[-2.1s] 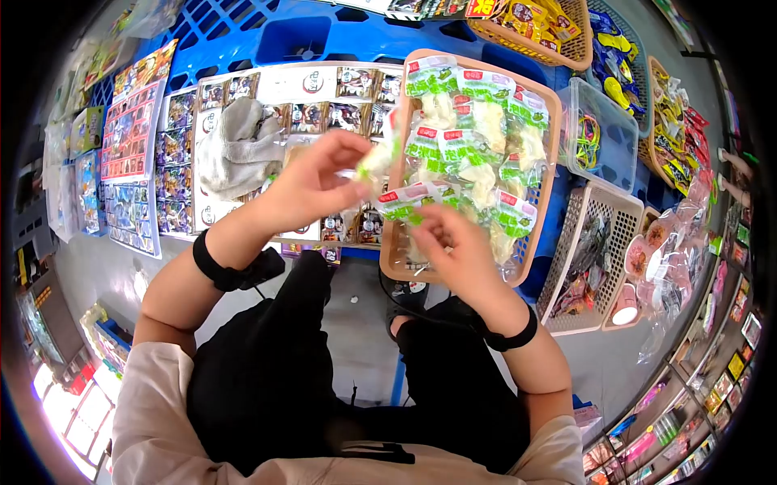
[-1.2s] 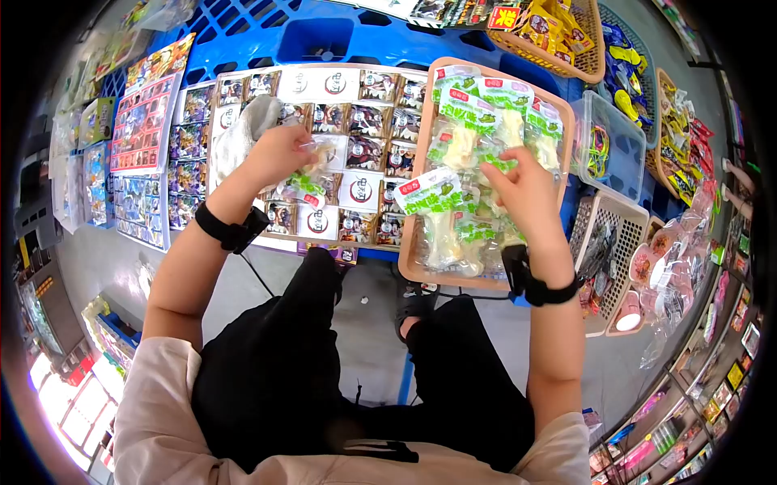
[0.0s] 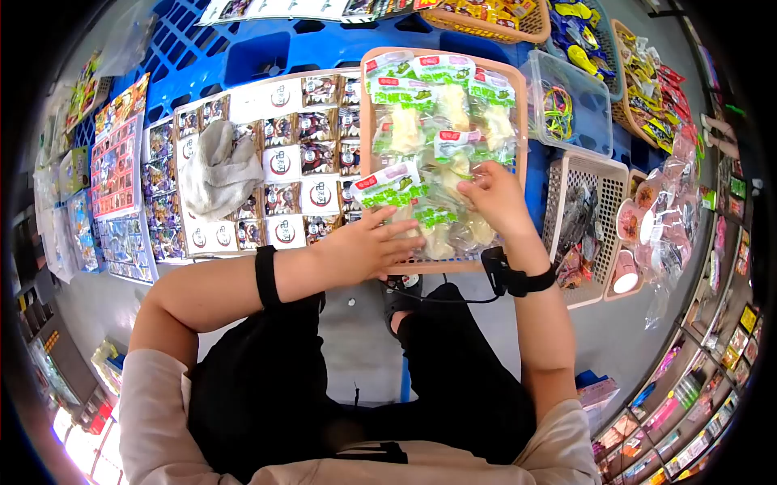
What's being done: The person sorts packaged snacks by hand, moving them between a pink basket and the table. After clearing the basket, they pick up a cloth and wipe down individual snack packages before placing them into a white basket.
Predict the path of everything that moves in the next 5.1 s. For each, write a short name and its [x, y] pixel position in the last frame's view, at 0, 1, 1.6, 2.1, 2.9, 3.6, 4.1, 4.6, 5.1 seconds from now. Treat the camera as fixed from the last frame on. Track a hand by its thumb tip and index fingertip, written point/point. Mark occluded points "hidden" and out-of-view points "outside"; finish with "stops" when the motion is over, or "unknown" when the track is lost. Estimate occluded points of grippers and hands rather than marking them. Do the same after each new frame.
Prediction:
pink basket of green-white snack packs: [443, 160] [407, 138] [437, 165] [453, 174] stops
grey-white cloth: [221, 170] [221, 170] [221, 170] [221, 170] [120, 272] [141, 354] [142, 346] [78, 307] [80, 233]
white perforated basket: [585, 228] [585, 228] [585, 228] [585, 228] [585, 228] [577, 248] [566, 266] [272, 133] [241, 175]
left hand: [384, 278]/[413, 251] [292, 160]/[292, 155] [357, 169]/[355, 166] [279, 177]/[262, 156] [81, 244]/[89, 200] [96, 320]/[93, 287] [112, 307]/[114, 287] [79, 310]/[81, 291] [90, 236]/[89, 216]
right hand: [458, 185]/[472, 170] [494, 197]/[502, 198] [507, 210]/[512, 216] [545, 248]/[541, 242] [590, 343]/[595, 329] [552, 307]/[556, 294] [552, 352]/[563, 334] [407, 196]/[394, 158] [320, 197]/[330, 182]

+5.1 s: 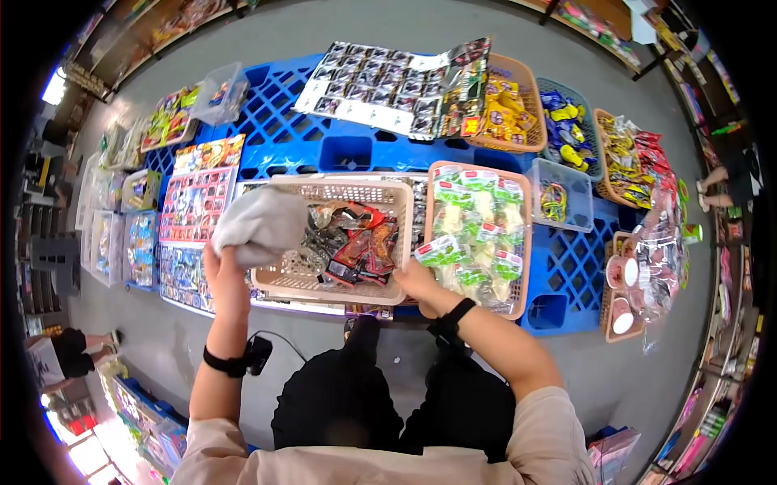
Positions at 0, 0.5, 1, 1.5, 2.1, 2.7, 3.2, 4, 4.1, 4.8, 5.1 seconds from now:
grey-white cloth: [260, 226] [473, 217] [504, 238] [460, 196] [492, 174] [468, 194] [454, 272] [478, 220] [472, 230] [440, 193] [444, 263]
long black-red snack packet: hidden hidden [352, 261] [461, 147] [460, 202] [457, 258] [447, 263] [427, 211] [425, 208] [429, 204] [431, 203]
left hand: [228, 239]/[226, 225] [377, 242]/[366, 230] [348, 253]/[335, 259] [426, 214]/[417, 216] [449, 253]/[442, 249] [444, 272]/[464, 234] [428, 262]/[432, 253] [445, 228]/[455, 221] [432, 222]/[441, 210] [436, 234]/[434, 193] [434, 251]/[448, 209]
right hand: [397, 262]/[402, 254] [490, 225]/[500, 197] [534, 251]/[543, 218] [438, 235]/[452, 197] [474, 209]/[479, 188] [469, 210]/[468, 191] [474, 227]/[477, 240] [442, 263]/[458, 267] [445, 274]/[463, 276] [417, 231]/[430, 180] [445, 196]/[445, 200]

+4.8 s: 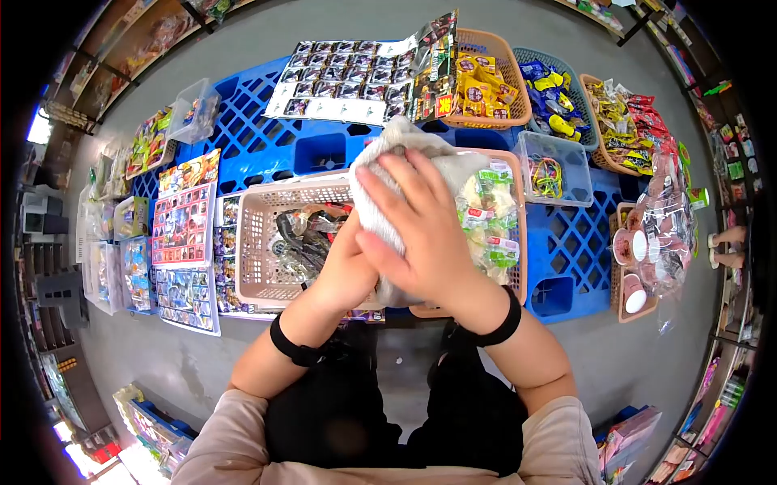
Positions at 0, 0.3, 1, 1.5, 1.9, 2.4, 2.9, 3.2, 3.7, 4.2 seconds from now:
grey-white cloth: [398, 182] [417, 260] [475, 240] [459, 245] [438, 261] [562, 282] [556, 405] [406, 374] [371, 387] [447, 434]
long black-red snack packet: [388, 197] [390, 195] [387, 237] [386, 253] [395, 256] [326, 327] outside [366, 437] [347, 437] [363, 421]
left hand: [396, 230]/[392, 183] [399, 250]/[411, 200] [389, 209]/[394, 190] [392, 217]/[393, 201] [410, 224]/[415, 212] [370, 270]/[390, 243] outside/[487, 484] [346, 393]/[369, 385] [302, 391]/[338, 382] [339, 382]/[370, 360]
right hand: [367, 230]/[372, 169] [396, 185]/[404, 189] [531, 181]/[480, 166] [497, 185]/[453, 176] [427, 211]/[427, 202] [633, 237]/[608, 190] [653, 402]/[625, 355] [408, 430]/[426, 415] [396, 408]/[395, 392] [497, 416]/[478, 387]

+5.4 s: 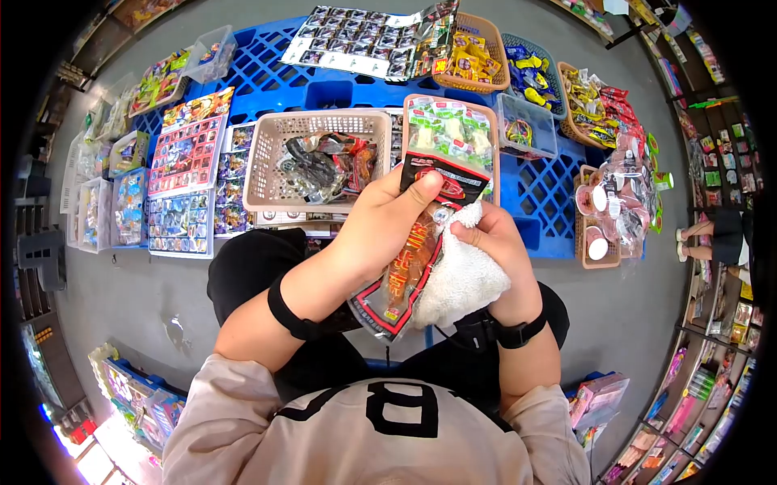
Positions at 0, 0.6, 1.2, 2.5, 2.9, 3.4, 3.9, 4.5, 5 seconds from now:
grey-white cloth: [459, 273] [464, 229] [416, 226] [434, 201] [422, 196] [464, 196] [476, 203] [525, 193] [457, 231]
long black-red snack packet: [416, 246] [409, 221] [414, 158] [312, 120] [364, 151] [387, 162] [392, 167] [366, 132] [437, 171]
left hand: [436, 171]/[454, 177] [412, 159]/[425, 159] [398, 137]/[399, 135] [233, 116]/[261, 102] [309, 136]/[338, 114] [440, 174]/[435, 156] [443, 175]/[442, 160] [416, 159]/[422, 148] [453, 223]/[457, 205]
right hand: [452, 219]/[440, 205] [490, 198]/[451, 177] [415, 208]/[412, 179] [460, 187]/[450, 160] [436, 178]/[444, 147] [473, 171]/[468, 152] [511, 170]/[499, 152] [539, 224]/[544, 169] [476, 177]/[464, 167]

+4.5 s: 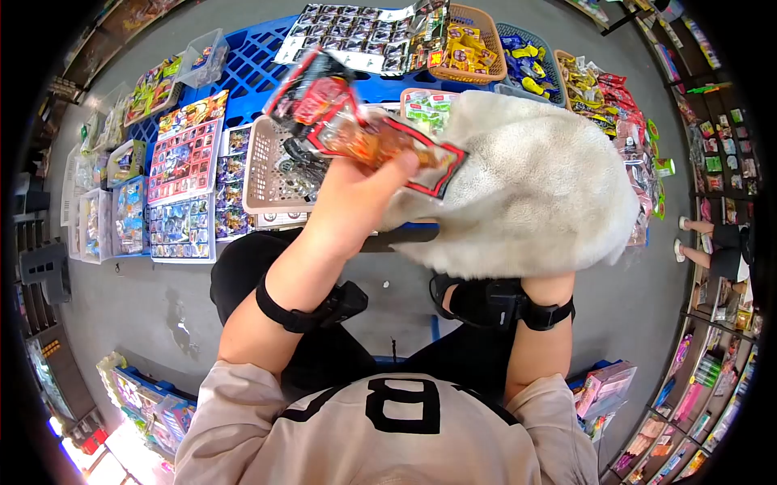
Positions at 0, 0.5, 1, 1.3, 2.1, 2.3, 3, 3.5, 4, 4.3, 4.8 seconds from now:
grey-white cloth: [528, 188] [460, 227] [453, 195] [431, 209] [457, 211] [475, 223] [555, 198] [432, 215] [489, 227] [521, 230] [588, 224]
long black-red snack packet: [362, 131] [435, 167] [426, 131] [437, 123] [448, 152] [455, 188] [427, 129] [509, 173] [491, 200] [513, 211] [468, 190]
left hand: [414, 156]/[420, 144] [455, 220]/[458, 201] [423, 173]/[407, 121] [417, 162]/[402, 114] [449, 198]/[427, 169] [452, 233]/[436, 205] [426, 177]/[406, 137] [460, 254]/[456, 193] [446, 266]/[466, 218] [454, 267]/[473, 236] [434, 231]/[467, 195]
right hand: [543, 219]/[547, 162] [477, 171]/[464, 162] [475, 175]/[458, 139] [440, 183]/[441, 150] [478, 173]/[466, 161] [488, 175]/[473, 169] [603, 182]/[592, 140] [476, 172]/[486, 160] [559, 165]/[560, 168] [592, 174]/[596, 184] [659, 205]/[653, 209]

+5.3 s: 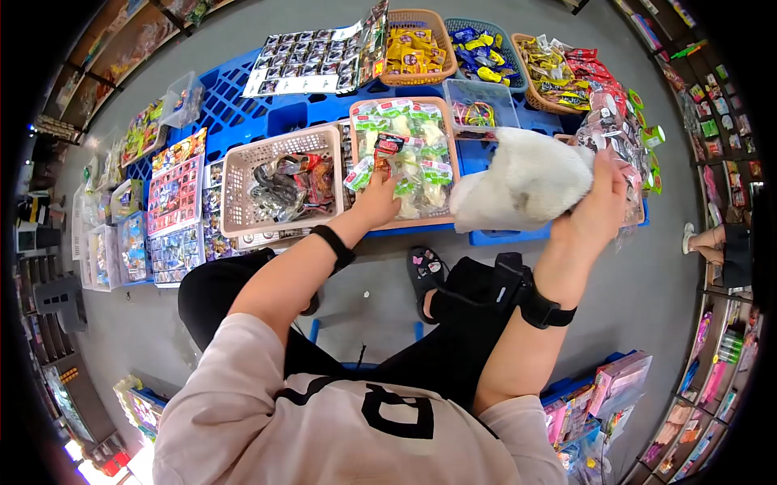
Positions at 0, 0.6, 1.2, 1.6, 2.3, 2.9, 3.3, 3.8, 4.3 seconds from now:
grey-white cloth: [522, 182] [355, 198] [334, 243] [347, 222] [403, 160] [377, 192] [370, 190] [369, 210] [371, 195]
long black-red snack packet: [384, 162] [373, 164] [353, 167] [353, 167] [353, 167] hidden hidden hidden hidden
red chicken leg packet: [310, 165] [310, 165] [310, 165] [306, 150] [296, 112] [359, 139] [336, 181] [326, 201] [337, 181]
left hand: [397, 196]/[398, 173] [305, 171]/[322, 160] [297, 177]/[307, 185] [320, 153]/[315, 152] [279, 131]/[279, 127] [326, 180]/[323, 161] [301, 137]/[316, 145] [280, 144]/[291, 156] [302, 157]/[328, 165]
right hand: [600, 149]/[600, 152] [405, 179]/[393, 162] [389, 219]/[369, 207] [329, 252]/[327, 229] [400, 145]/[402, 123] [381, 147]/[384, 133] [354, 176]/[347, 163] [357, 202]/[346, 187] [353, 178]/[350, 164]

